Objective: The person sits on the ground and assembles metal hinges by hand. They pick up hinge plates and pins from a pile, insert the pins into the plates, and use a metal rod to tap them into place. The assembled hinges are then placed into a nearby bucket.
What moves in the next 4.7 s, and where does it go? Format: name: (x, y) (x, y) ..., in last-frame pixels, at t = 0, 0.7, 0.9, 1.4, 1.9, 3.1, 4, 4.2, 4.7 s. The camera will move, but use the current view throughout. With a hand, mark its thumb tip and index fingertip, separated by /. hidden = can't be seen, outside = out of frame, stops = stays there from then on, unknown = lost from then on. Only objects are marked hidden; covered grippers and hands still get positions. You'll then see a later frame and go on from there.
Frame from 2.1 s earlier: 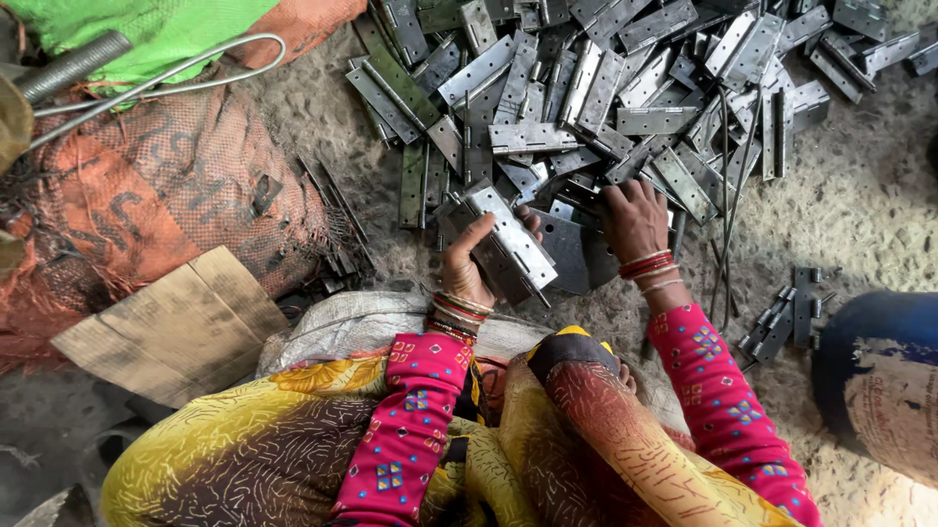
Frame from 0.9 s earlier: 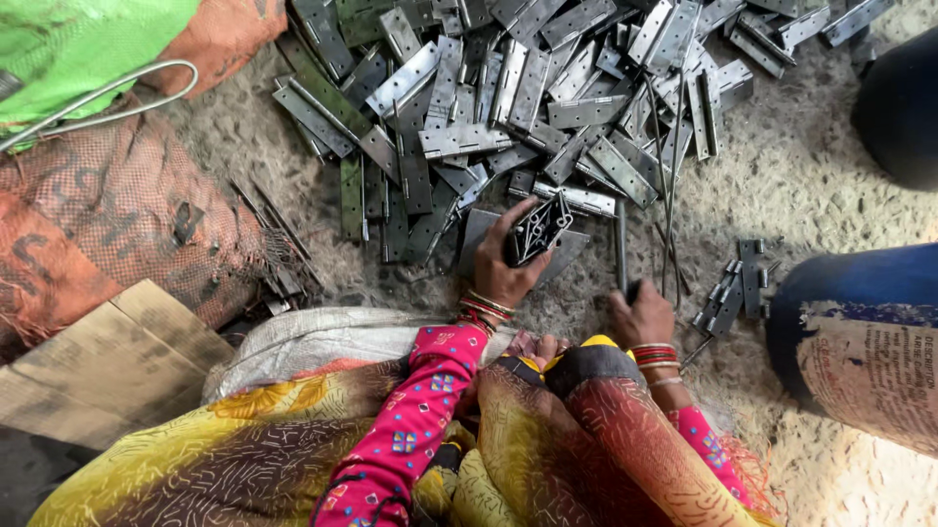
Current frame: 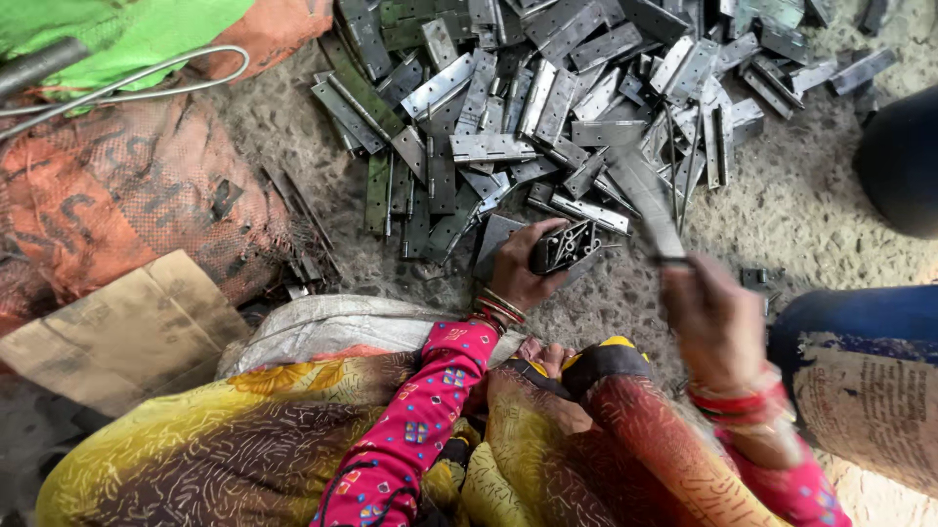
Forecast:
thick metal rod: (652, 212) (895, 280) (607, 240) (827, 321) (640, 210) hidden (708, 212) (893, 264) (669, 236)
right hand: (664, 282)/(661, 263) (841, 305)/(766, 290) (596, 287)/(601, 293) (658, 301)/(653, 277) (643, 284)/(630, 289) (628, 294)/(628, 294) (689, 287)/(678, 292) (736, 338)/(703, 308) (652, 297)/(661, 310)

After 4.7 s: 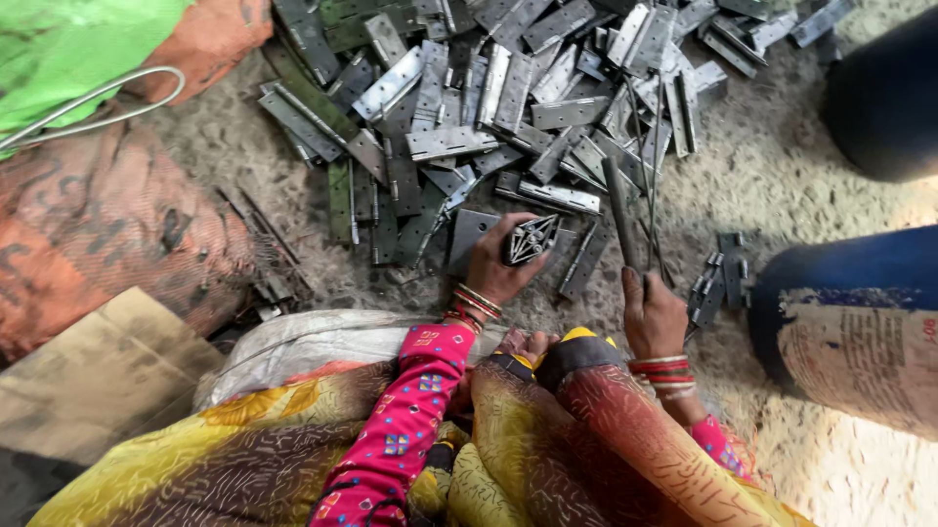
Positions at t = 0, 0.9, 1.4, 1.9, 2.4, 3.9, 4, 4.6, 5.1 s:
bundle of steel hinges: (531, 239) (483, 234) (512, 241) (531, 247) (525, 239) hidden hidden hidden hidden
thick metal rod: (621, 222) (651, 220) stops
steel hinge plate: hidden hidden hidden hidden hidden hidden hidden (457, 72) (448, 191)
left hand: (548, 248)/(532, 218) (482, 211)/(484, 204) (505, 221)/(521, 214) (550, 256)/(528, 218) (532, 228)/(527, 212) (464, 190)/(462, 184) (437, 184)/(437, 177) (430, 180)/(427, 170) (464, 185)/(473, 179)
right hand: (626, 274)/(637, 285) (580, 263)/(599, 261) (583, 218)/(584, 223) (611, 289)/(622, 292) (555, 275)/(558, 254) (528, 190)/(529, 184) (481, 152)/(490, 146) (456, 100)/(471, 95) (626, 230)/(653, 217)

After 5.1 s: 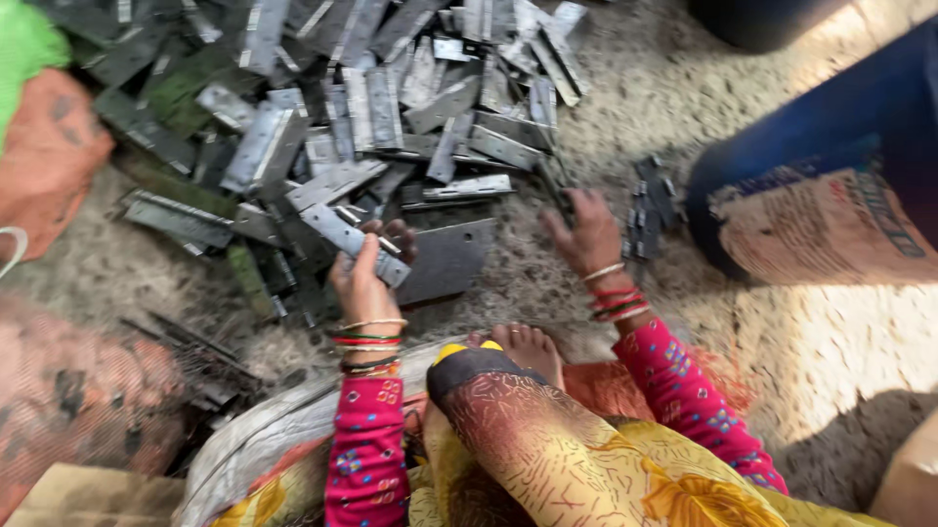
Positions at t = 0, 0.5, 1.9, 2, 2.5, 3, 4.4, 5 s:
steel hinge plate: (356, 246) (375, 250) (422, 253) (427, 250) (413, 234) (450, 238) (454, 246) (440, 248)
dark steel hinge plate: (658, 190) (651, 172) (536, 208) (530, 208) (471, 239) (487, 250) (495, 234) (469, 242)
left hand: (369, 235)/(377, 225) (382, 240)/(399, 232) (436, 249)/(434, 245) (450, 257)/(449, 247) (439, 248)/(440, 237) (461, 260)/(472, 241) (460, 261)/(468, 241) (437, 246)/(452, 243)
right hand: (544, 214)/(563, 192) (656, 180)/(673, 179) (552, 221)/(547, 206) (542, 225)/(540, 207) (511, 256)/(511, 240) (508, 253)/(509, 238) (504, 256)/(502, 241) (493, 254)/(490, 239)

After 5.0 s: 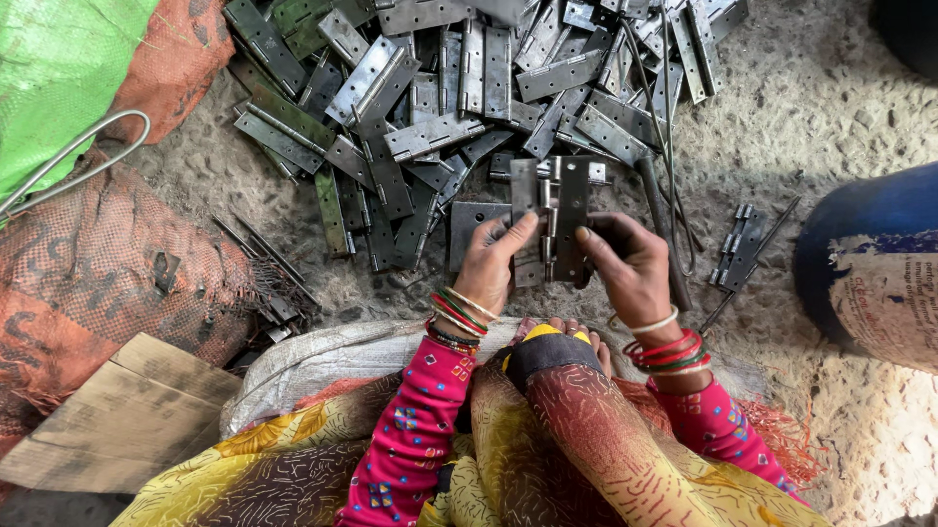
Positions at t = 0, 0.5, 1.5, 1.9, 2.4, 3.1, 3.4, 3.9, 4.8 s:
steel hinge plate: (528, 220) (528, 237) (518, 221) (503, 228) (499, 236) (496, 237) (492, 234) (485, 234) (472, 210)
dark steel hinge plate: (570, 218) (565, 229) (551, 225) (543, 216) (535, 215) (526, 210) (516, 210) (507, 206) (495, 186)
left hand: (526, 217)/(540, 217) (521, 223)/(537, 220) (528, 215)/(536, 208) (515, 206)/(531, 194) (509, 204)/(526, 197) (497, 201)/(511, 195) (485, 201)/(501, 195) (484, 203)/(499, 192) (483, 201)/(488, 178)
right hand: (583, 238)/(582, 222) (579, 226)/(578, 230) (563, 244)/(564, 230) (540, 262)/(543, 243) (546, 272)/(545, 242) (544, 271)/(549, 234) (617, 242)/(625, 218) (695, 230)/(701, 221) (609, 302)/(606, 279)

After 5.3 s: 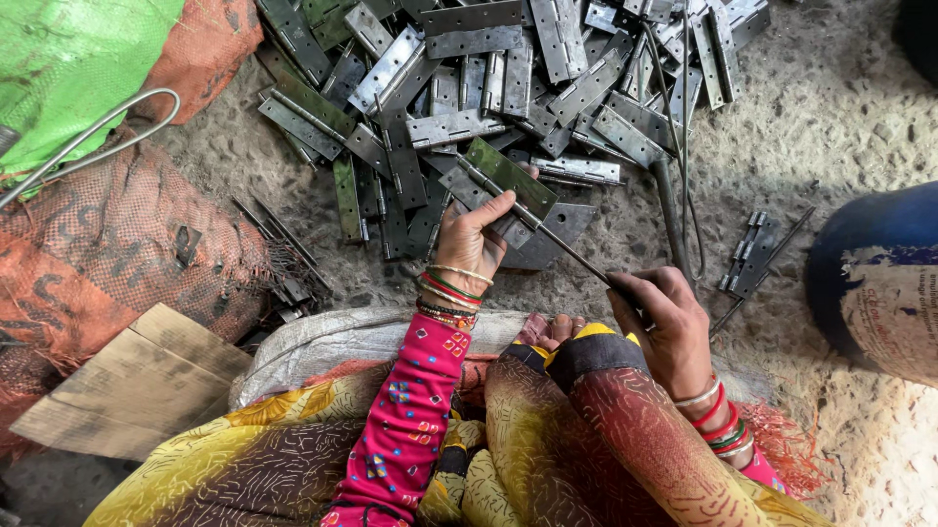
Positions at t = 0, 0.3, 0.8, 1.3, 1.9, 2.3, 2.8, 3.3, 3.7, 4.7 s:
steel hinge plate: (485, 205) (474, 206) (525, 205) (538, 229) (544, 237) (541, 241) (544, 249) (559, 237) (506, 195) (503, 197)
dark steel hinge plate: (511, 177) (501, 179) (562, 199) (574, 224) (577, 237) (572, 248) (560, 229) (547, 210) (536, 193) (536, 195)
thin metal hinge pin: (580, 259) (584, 267) (633, 231) (623, 228) (612, 229) (608, 231) (593, 245) (584, 234) (565, 250) (535, 270)
left hand: (506, 193)/(508, 164) (490, 183)/(498, 164) (545, 215)/(541, 195) (551, 234)/(553, 212) (550, 238)/(562, 220) (551, 247)/(557, 227) (536, 241)/(549, 235) (537, 201)/(555, 146) (531, 200)/(536, 179) (524, 195)/(532, 198)
right hand: (612, 297)/(614, 276) (629, 300)/(628, 283) (688, 257)/(696, 244) (685, 249)/(687, 228) (658, 240)/(652, 221) (653, 239)/(648, 220) (593, 257)/(608, 234) (591, 249)/(583, 230) (569, 256)/(558, 264) (550, 250)/(549, 232)

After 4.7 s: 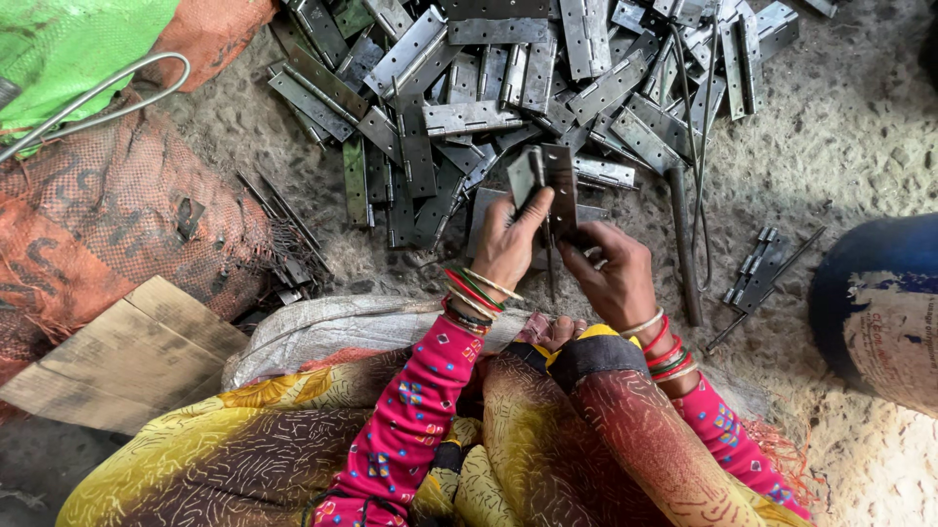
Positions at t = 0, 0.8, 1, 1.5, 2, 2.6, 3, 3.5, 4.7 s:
steel hinge plate: (525, 190) (525, 185) (507, 183) (473, 195) (473, 197) (515, 212) (527, 210) stops
dark steel hinge plate: (558, 190) (561, 180) (544, 173) (499, 171) (499, 173) (548, 198) (593, 188) (581, 193) (573, 193)
thin metal hinge pin: (551, 266) (545, 268) (543, 269) (545, 266) (600, 221) (588, 192) (635, 189) (622, 185) (610, 193)
left hand: (548, 190)/(553, 193) (547, 184)/(574, 175) (539, 187)/(555, 171) (505, 187)/(505, 147) (500, 183)/(508, 152) (513, 187)/(532, 186) (521, 192)/(552, 188) (532, 196)/(545, 194) (530, 199)/(544, 197)
right hand: (567, 248)/(568, 229) (557, 229)/(558, 210) (550, 230)/(550, 210) (541, 285)/(562, 284) (596, 247)/(583, 248) (574, 218)/(573, 228) (622, 203)/(624, 222) (604, 208)/(602, 219) (592, 221)/(587, 225)

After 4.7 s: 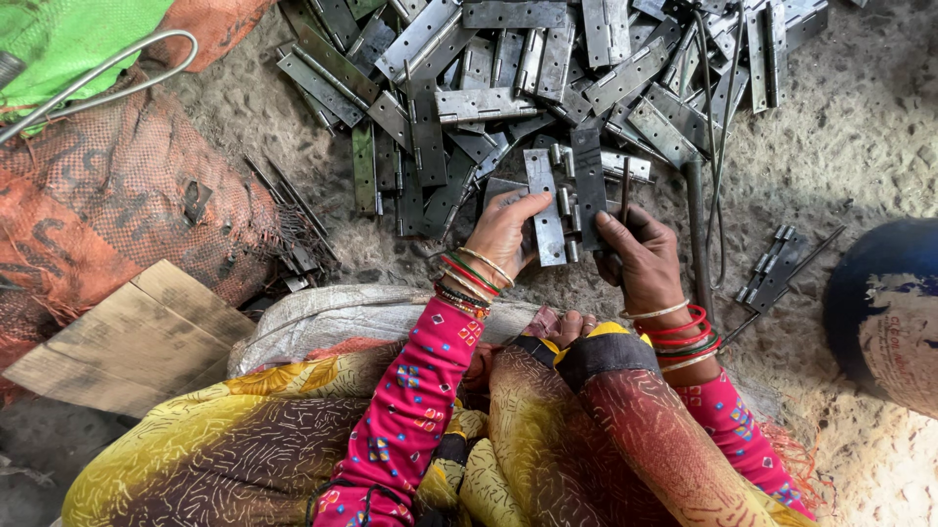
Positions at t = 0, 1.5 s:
thin metal hinge pin: (626, 190) (608, 201)
right hand: (606, 218)/(600, 222) (587, 227)/(588, 231)

